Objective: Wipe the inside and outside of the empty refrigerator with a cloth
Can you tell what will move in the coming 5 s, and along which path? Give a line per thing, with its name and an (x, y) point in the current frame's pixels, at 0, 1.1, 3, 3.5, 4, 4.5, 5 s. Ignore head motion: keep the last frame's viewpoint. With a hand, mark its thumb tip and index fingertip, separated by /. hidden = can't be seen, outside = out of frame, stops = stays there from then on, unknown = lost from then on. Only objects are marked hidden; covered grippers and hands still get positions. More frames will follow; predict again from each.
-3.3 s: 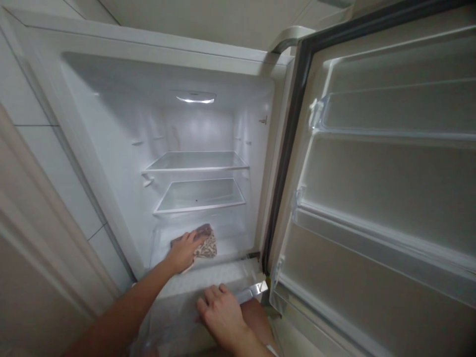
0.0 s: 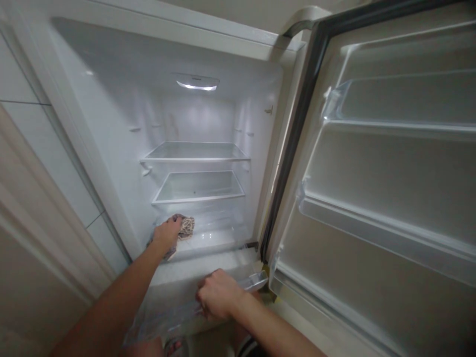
gray-brown patterned cloth: (178, 229) (205, 264) (170, 269) (79, 216) outside (95, 142) (159, 180)
clear plastic drawer: (199, 283) (204, 270) (201, 260) (204, 228) (207, 221) stops
left hand: (178, 233)/(180, 221) (210, 270)/(205, 268) (174, 264)/(170, 256) (58, 211)/(48, 207) (72, 54)/outside (118, 175)/(119, 152) (167, 185)/(173, 172)
right hand: (200, 315)/(205, 303) (186, 300)/(189, 291) (187, 286)/(199, 266) (206, 239)/(210, 228) (197, 267)/(195, 252) (197, 266)/(194, 253) (198, 266)/(198, 257)

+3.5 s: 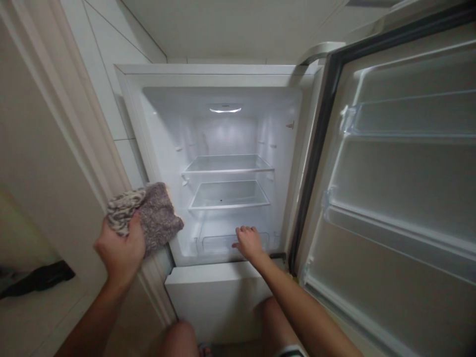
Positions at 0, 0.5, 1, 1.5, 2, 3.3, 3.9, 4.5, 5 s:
gray-brown patterned cloth: (147, 216) (139, 74) (156, 162) (196, 190) (237, 196) (208, 191) (233, 202) (247, 190) (208, 189)
left hand: (138, 212)/(131, 209) (153, 109)/(127, 75) (169, 186)/(170, 169) (201, 194)/(205, 183) (245, 197)/(243, 195) (218, 188)/(211, 187) (246, 202)/(243, 196) (258, 189)/(255, 185) (225, 182)/(219, 182)
right hand: (234, 245)/(236, 234) (226, 271)/(224, 257) (226, 270)/(223, 258) (227, 271)/(227, 262) stops

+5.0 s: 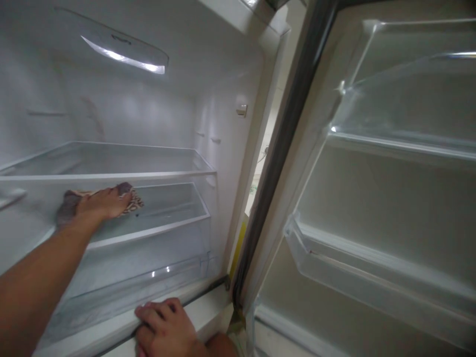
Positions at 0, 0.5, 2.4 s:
gray-brown patterned cloth: (100, 203) (96, 229) (203, 201)
left hand: (139, 189)/(129, 188) (132, 226)/(127, 216) (216, 203)/(212, 196)

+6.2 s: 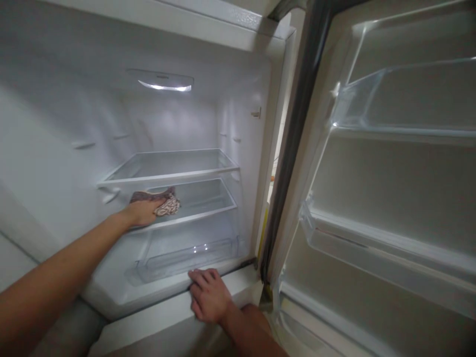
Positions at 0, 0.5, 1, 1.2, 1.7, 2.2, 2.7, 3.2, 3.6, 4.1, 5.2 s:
gray-brown patterned cloth: (158, 202) (174, 204) (182, 190) (193, 191) (162, 200) (196, 189) (213, 194) (191, 209) (178, 210) (163, 215) (126, 205)
left hand: (161, 213)/(167, 200) (184, 202)/(183, 193) (195, 185)/(192, 180) (204, 189)/(204, 184) (173, 198)/(174, 193) (207, 184)/(206, 181) (224, 195)/(225, 189) (207, 211)/(205, 200) (195, 224)/(193, 204) (179, 215)/(177, 213) (130, 222)/(139, 209)
right hand: (189, 305)/(191, 289) (189, 329)/(172, 302) (190, 328)/(178, 294) (190, 328)/(179, 293) (190, 323)/(180, 291) (189, 304)/(181, 291) (191, 326)/(184, 290) (191, 322)/(182, 291) (191, 321)/(184, 291) (190, 323)/(184, 291) (189, 327)/(183, 291)

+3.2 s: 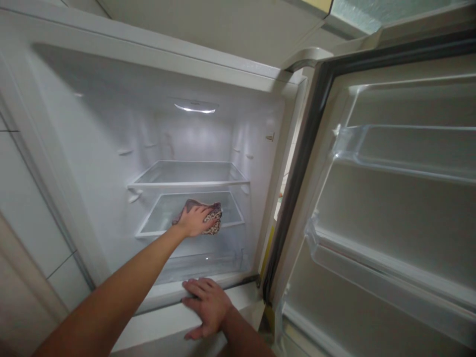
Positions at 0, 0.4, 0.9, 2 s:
gray-brown patterned cloth: (201, 217) (189, 217) (175, 220) (145, 206)
left hand: (215, 220)/(214, 210) (202, 232)/(203, 212) (190, 221)/(187, 219) (146, 223)/(154, 211)

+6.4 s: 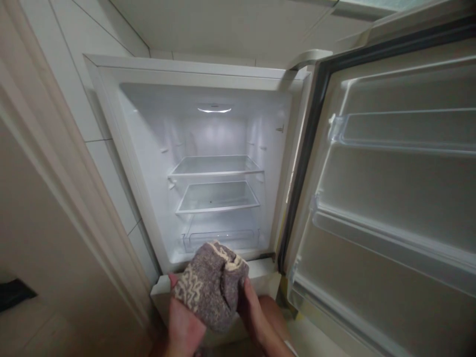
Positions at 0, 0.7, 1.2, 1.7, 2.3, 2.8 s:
gray-brown patterned cloth: (210, 286) (226, 306) (227, 318) (217, 327) (225, 324) (244, 335)
left hand: (185, 275)/(208, 260) (212, 294)/(208, 283) (210, 297)/(205, 300) (212, 303)/(213, 305) (207, 309)/(211, 309) (237, 322)/(241, 313)
right hand: (245, 277)/(227, 271) (249, 278)/(251, 276) (255, 295)/(240, 281) (247, 323)/(244, 311) (251, 302)/(262, 298) (250, 318)/(241, 276)

